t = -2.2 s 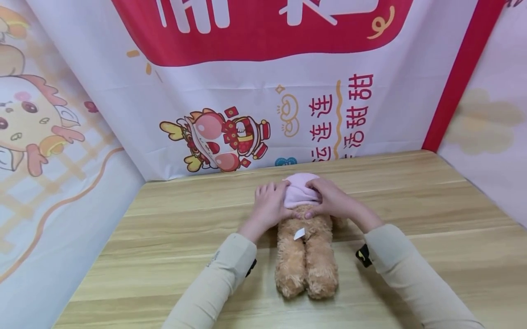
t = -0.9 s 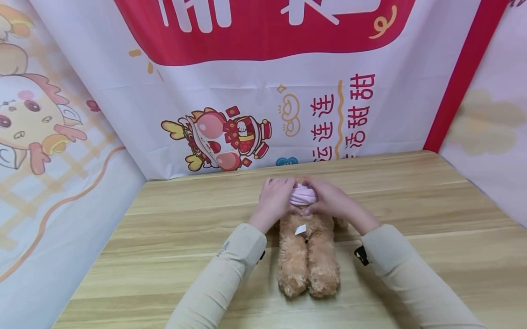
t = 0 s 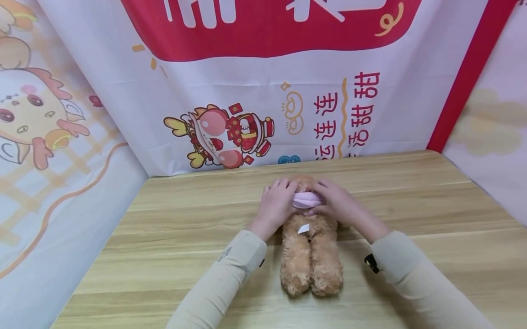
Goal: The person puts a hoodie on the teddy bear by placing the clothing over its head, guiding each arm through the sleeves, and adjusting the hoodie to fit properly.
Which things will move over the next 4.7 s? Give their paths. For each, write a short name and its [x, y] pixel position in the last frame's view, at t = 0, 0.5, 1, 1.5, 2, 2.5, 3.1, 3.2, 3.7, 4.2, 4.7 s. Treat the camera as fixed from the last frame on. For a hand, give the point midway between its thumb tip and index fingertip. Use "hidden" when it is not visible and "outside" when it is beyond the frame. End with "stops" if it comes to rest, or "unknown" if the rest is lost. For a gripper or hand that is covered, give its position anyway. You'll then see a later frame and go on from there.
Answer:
brown teddy bear: [310, 226] [310, 226] [312, 226] [313, 223] [312, 220] [297, 214] [293, 217] [293, 217] [295, 217] [289, 219] [294, 213]
small pink hoodie: [306, 199] [307, 198] [309, 200] [312, 196] [309, 192] [292, 182] [287, 185] [288, 185] [290, 185] [289, 185] [294, 179]
left hand: [297, 197] [300, 198] [302, 203] [300, 201] [299, 197] [278, 177] [274, 171] [272, 171] [272, 170] [267, 168] [271, 162]
right hand: [303, 201] [305, 187] [305, 182] [317, 168] [310, 170] [302, 185] [298, 188] [298, 188] [302, 190] [303, 199] [309, 187]

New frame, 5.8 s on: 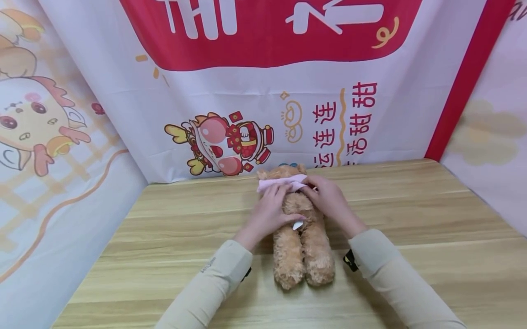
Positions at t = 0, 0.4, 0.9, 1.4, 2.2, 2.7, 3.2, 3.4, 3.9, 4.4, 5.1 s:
brown teddy bear: [299, 218] [298, 216] [298, 214] [294, 215] [293, 212] [293, 215] [294, 214] [293, 214] [290, 215] stops
small pink hoodie: [287, 183] [289, 181] [290, 183] [289, 186] [290, 188] [289, 190] [290, 193] [290, 192] stops
left hand: [295, 202] [289, 199] [285, 204] [279, 208] [276, 204] [272, 204] [274, 211] [272, 213] [270, 211] [269, 207] [275, 191]
right hand: [297, 187] [292, 198] [307, 199] [304, 205] [307, 207] [301, 210] [307, 203] [306, 186] [307, 197] [306, 196] [301, 199]

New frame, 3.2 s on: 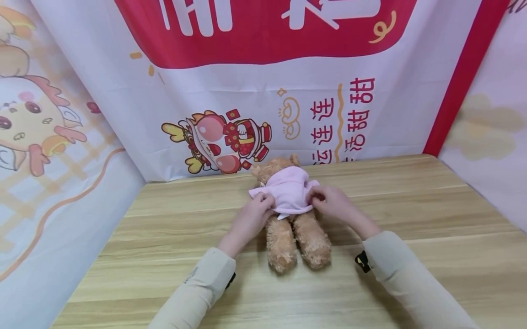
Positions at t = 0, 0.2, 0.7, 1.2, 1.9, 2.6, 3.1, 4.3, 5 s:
small pink hoodie: [288, 190] [287, 189] [285, 192] [285, 192] [284, 190] [286, 186] [289, 183] [277, 183] [287, 180]
left hand: [271, 209] [270, 210] [268, 209] [267, 205] [272, 188] [280, 191] [279, 189] [266, 180] [261, 181]
right hand: [305, 200] [303, 183] [305, 194] [304, 193] [299, 197] [303, 191] [310, 182] [293, 176] [300, 203]

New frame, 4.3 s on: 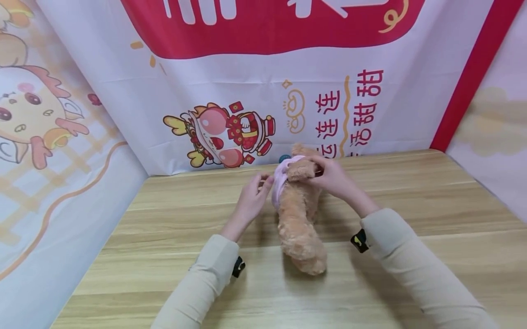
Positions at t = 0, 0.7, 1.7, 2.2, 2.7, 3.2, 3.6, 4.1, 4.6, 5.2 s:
small pink hoodie: [281, 178] [292, 176] [291, 176] [291, 176] [292, 178] [295, 181] stops
left hand: [270, 176] [265, 176] [265, 187] [276, 187] [282, 192] [284, 197] [285, 197] [285, 197] [284, 196] [278, 197]
right hand: [297, 171] [304, 199] [316, 188] [308, 186] [307, 192] [309, 197] [308, 199] [312, 199] stops

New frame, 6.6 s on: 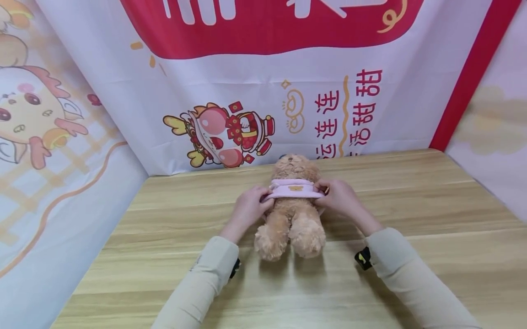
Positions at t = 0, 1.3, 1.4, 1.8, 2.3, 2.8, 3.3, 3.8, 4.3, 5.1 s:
left hand: [269, 198] [267, 200] [271, 199] [283, 197] [285, 200] [283, 195] [291, 197] [291, 196] [292, 202] [293, 201]
right hand: [312, 199] [314, 199] [314, 199] [313, 196] [309, 194] [308, 195] [312, 190] stops

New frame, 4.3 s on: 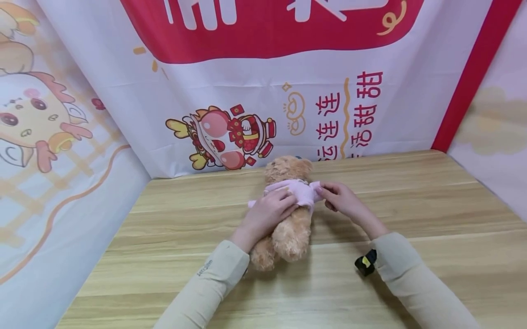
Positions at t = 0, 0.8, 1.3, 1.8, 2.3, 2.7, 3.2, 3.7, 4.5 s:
brown teddy bear: [287, 209] [288, 209] [290, 210] [294, 212] [291, 212] [292, 212] stops
left hand: [293, 204] [294, 202] [297, 204] [302, 209] [301, 204] [300, 203] [296, 203] [302, 211] [308, 205]
right hand: [312, 189] [312, 193] [314, 199] [325, 195] [317, 196] [319, 200] [318, 202] [328, 191] [324, 199]

